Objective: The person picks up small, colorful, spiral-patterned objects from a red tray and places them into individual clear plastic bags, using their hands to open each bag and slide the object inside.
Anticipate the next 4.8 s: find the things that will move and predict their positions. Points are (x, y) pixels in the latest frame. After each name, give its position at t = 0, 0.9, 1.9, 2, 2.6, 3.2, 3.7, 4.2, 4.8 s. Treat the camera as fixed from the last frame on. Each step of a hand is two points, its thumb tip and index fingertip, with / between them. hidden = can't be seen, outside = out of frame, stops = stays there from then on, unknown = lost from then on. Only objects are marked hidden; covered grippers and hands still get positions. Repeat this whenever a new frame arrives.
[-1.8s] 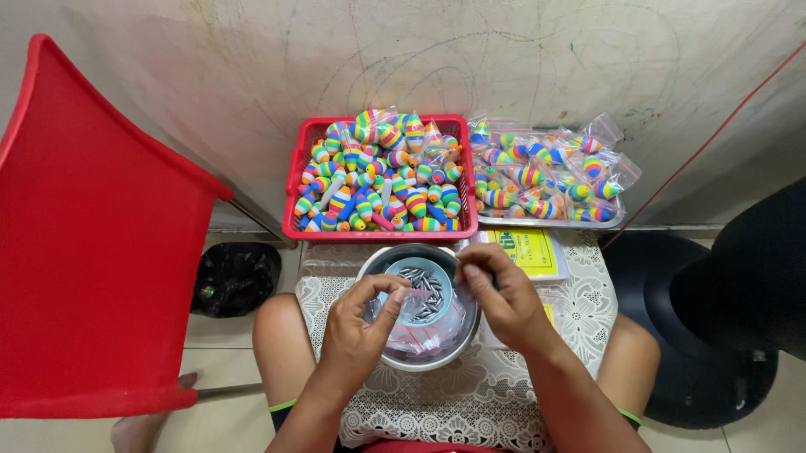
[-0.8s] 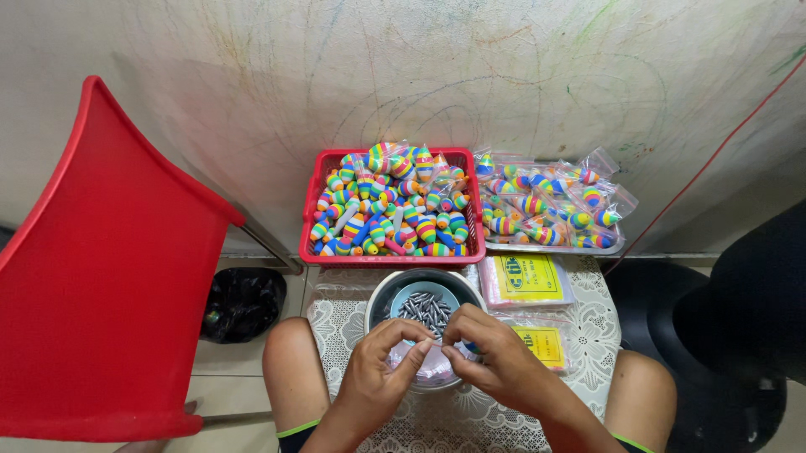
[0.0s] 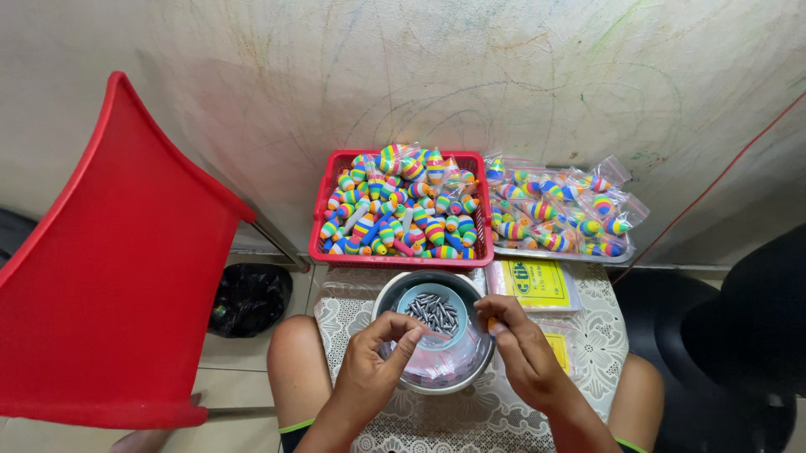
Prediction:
small clear zip bag: (431, 336) (406, 309) (397, 304) (395, 305) (396, 307) (413, 311) (417, 313) (417, 315) (407, 309)
striped foam float with green and orange end: (492, 323) (519, 306) (505, 285) (508, 283) (520, 293) (498, 301) (491, 299) (476, 306) (443, 310)
left hand: (417, 332)/(424, 334) (391, 299)/(394, 298) (382, 292)/(386, 291) (380, 296)/(383, 295) (377, 292)/(381, 292) (395, 298)/(399, 298) (402, 301)/(403, 300) (400, 307)/(403, 306) (392, 299)/(394, 300)
right hand: (498, 325)/(476, 309) (520, 298)/(516, 278) (514, 285)/(506, 264) (527, 278)/(513, 264) (513, 300)/(524, 276) (488, 304)/(496, 273) (471, 319)/(488, 275) (463, 326)/(471, 288) (503, 304)/(499, 295)

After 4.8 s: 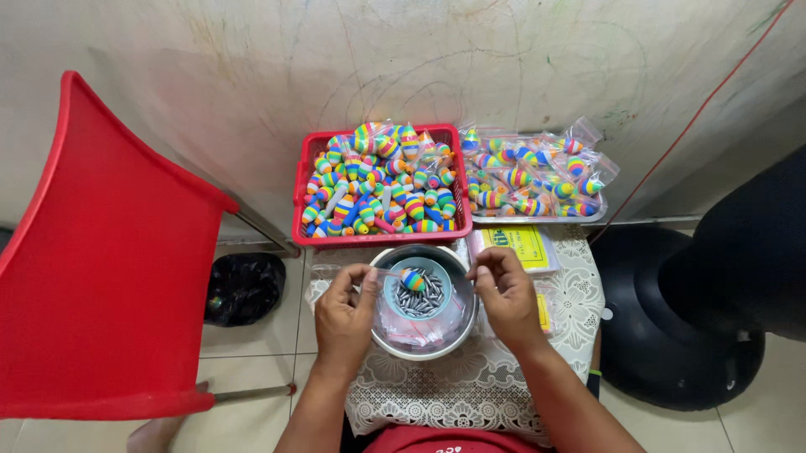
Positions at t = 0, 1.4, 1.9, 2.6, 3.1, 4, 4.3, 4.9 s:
small clear zip bag: (389, 284) (431, 286) (440, 283) (430, 274) (433, 279) (435, 279) (432, 299) (417, 305)
left hand: (373, 276)/(376, 277) (393, 285)/(388, 263) (450, 291)/(445, 268) (423, 299)/(399, 247) (417, 281)/(425, 279) (416, 282)/(421, 267) (445, 309)/(438, 276) (436, 314)/(432, 288)
right hand: (480, 270)/(476, 262) (463, 272)/(463, 280) (475, 262)/(461, 292) (450, 287)/(454, 274) (450, 293)/(450, 278) (461, 289)/(458, 281) (441, 307)/(435, 294) (432, 318)/(424, 309)

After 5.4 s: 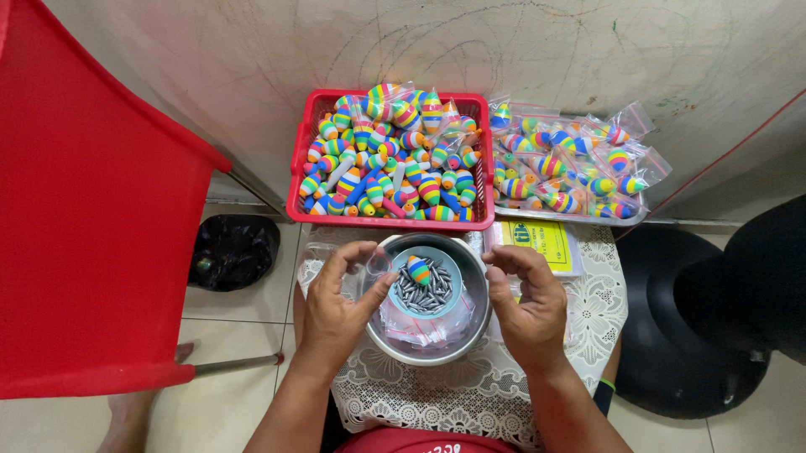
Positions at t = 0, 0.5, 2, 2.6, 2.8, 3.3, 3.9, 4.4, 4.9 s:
small clear zip bag: (373, 271) (384, 272) (448, 278) (450, 283) (467, 279) (450, 271) (450, 276) stops
striped foam float with green and orange end: (419, 271) (414, 262) (512, 258) (479, 269) (470, 280) (434, 269) (432, 274) (437, 285) (432, 285)
left hand: (392, 277)/(376, 248) (403, 284)/(388, 252) (477, 282)/(454, 246) (478, 285)/(469, 252) (478, 303)/(475, 253) (452, 288)/(445, 263) (455, 287)/(449, 273) (454, 292)/(451, 276) (440, 289)/(438, 264)
right hand: (490, 272)/(497, 252) (406, 272)/(422, 263) (506, 271)/(513, 234) (480, 282)/(491, 262) (455, 297)/(480, 279) (467, 293)/(455, 291) (464, 294)/(460, 296) (472, 292)/(461, 278) (467, 294)/(464, 295)

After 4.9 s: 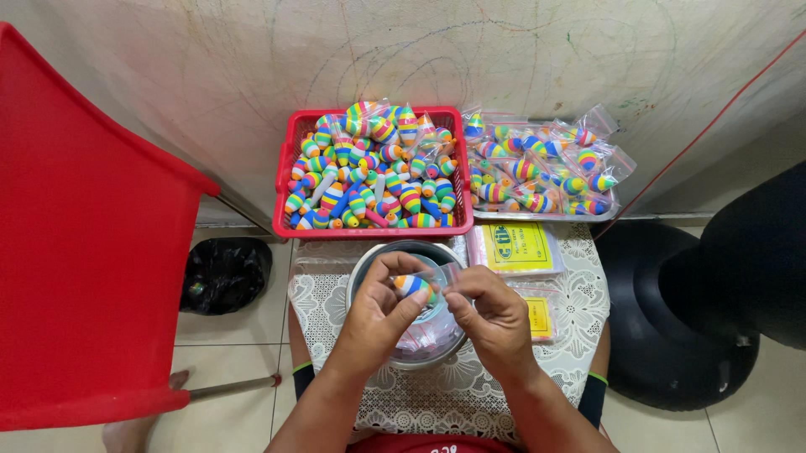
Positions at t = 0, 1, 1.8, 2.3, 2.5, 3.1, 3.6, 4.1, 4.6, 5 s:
small clear zip bag: (431, 284) (434, 299) (440, 307) (438, 307) (438, 309) (441, 312) (441, 311) (440, 308) (436, 308) (432, 305)
striped foam float with green and orange end: (414, 289) (426, 305) (427, 309) (434, 312) (432, 317) (437, 316) (425, 312) (423, 309) (431, 310) (425, 306)
left hand: (424, 294)/(421, 270) (432, 293)/(436, 288) (446, 312)/(448, 298) (432, 302)/(443, 296) (437, 304)/(440, 300) (438, 308)/(438, 310) (449, 309)/(448, 310) (449, 306)/(447, 307) (427, 295)/(430, 302) (418, 290)/(421, 297)
right hand: (450, 297)/(448, 298) (447, 307)/(447, 310) (443, 309)/(445, 310) (457, 306)/(442, 313) (453, 308)/(438, 303) (452, 318)/(449, 310) (450, 313)/(450, 311) (451, 310)/(449, 312) (446, 314)/(450, 319) (446, 316)/(452, 323)

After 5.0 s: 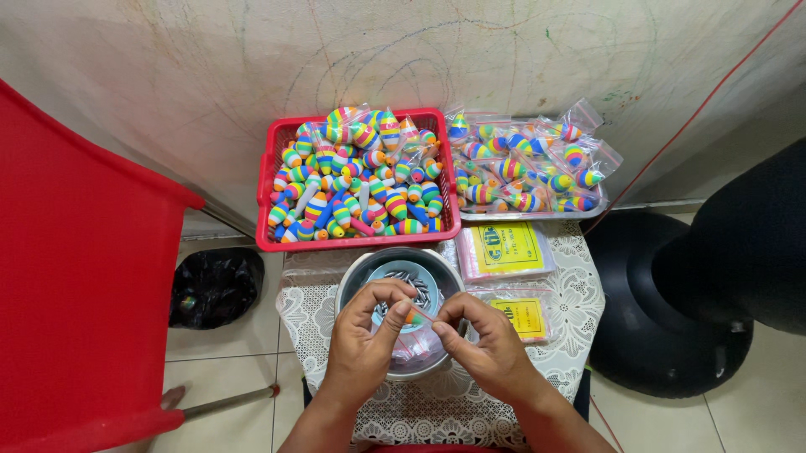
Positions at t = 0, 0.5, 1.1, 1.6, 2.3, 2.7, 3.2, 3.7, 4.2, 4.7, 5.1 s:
small clear zip bag: (421, 316) (420, 328) (434, 324) (537, 199) hidden hidden hidden hidden hidden hidden hidden
striped foam float with green and orange end: (413, 317) (405, 332) (428, 323) (525, 200) hidden hidden hidden hidden hidden hidden hidden
left hand: (405, 302)/(408, 308) (424, 320)/(425, 323) (437, 335)/(433, 308) (393, 327)/(392, 308) (394, 324)/(394, 304) (393, 322)/(394, 304) (392, 330)/(395, 310) (406, 314)/(400, 294) (411, 318)/(404, 301) (400, 321)/(387, 305) (407, 330)/(390, 311)
right hand: (435, 326)/(442, 332) (427, 333)/(427, 335) (448, 325)/(439, 315) (551, 192)/(552, 187) (504, 194)/(498, 186) (469, 192)/(490, 146) (459, 185)/(471, 149) (470, 161)/(484, 135) (445, 214)/(451, 191) (419, 230)/(416, 209) (395, 239)/(390, 219)

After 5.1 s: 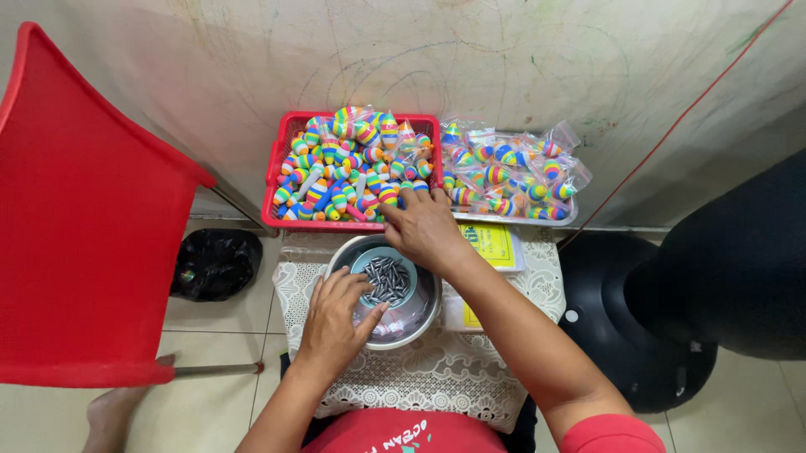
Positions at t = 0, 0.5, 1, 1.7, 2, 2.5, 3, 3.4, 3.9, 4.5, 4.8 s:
rainbow striped foam float with orange tip: hidden hidden (405, 183) (417, 270) (405, 284) (383, 272) (396, 261) stops
left hand: (386, 307)/(373, 290) (382, 306)/(372, 287) (385, 306)/(374, 290) (382, 319)/(376, 295) (385, 316)/(380, 295) (391, 318)/(377, 306) (383, 319)/(373, 298) (396, 340)/(380, 339) (384, 338)/(379, 328) stops
right hand: (385, 226)/(382, 209) (383, 222)/(380, 204) (401, 215)/(396, 185) (410, 282)/(419, 256) (393, 296)/(405, 271) (395, 288)/(394, 278) (407, 311)/(416, 289) (395, 343)/(410, 329) (380, 338)/(406, 332) stops

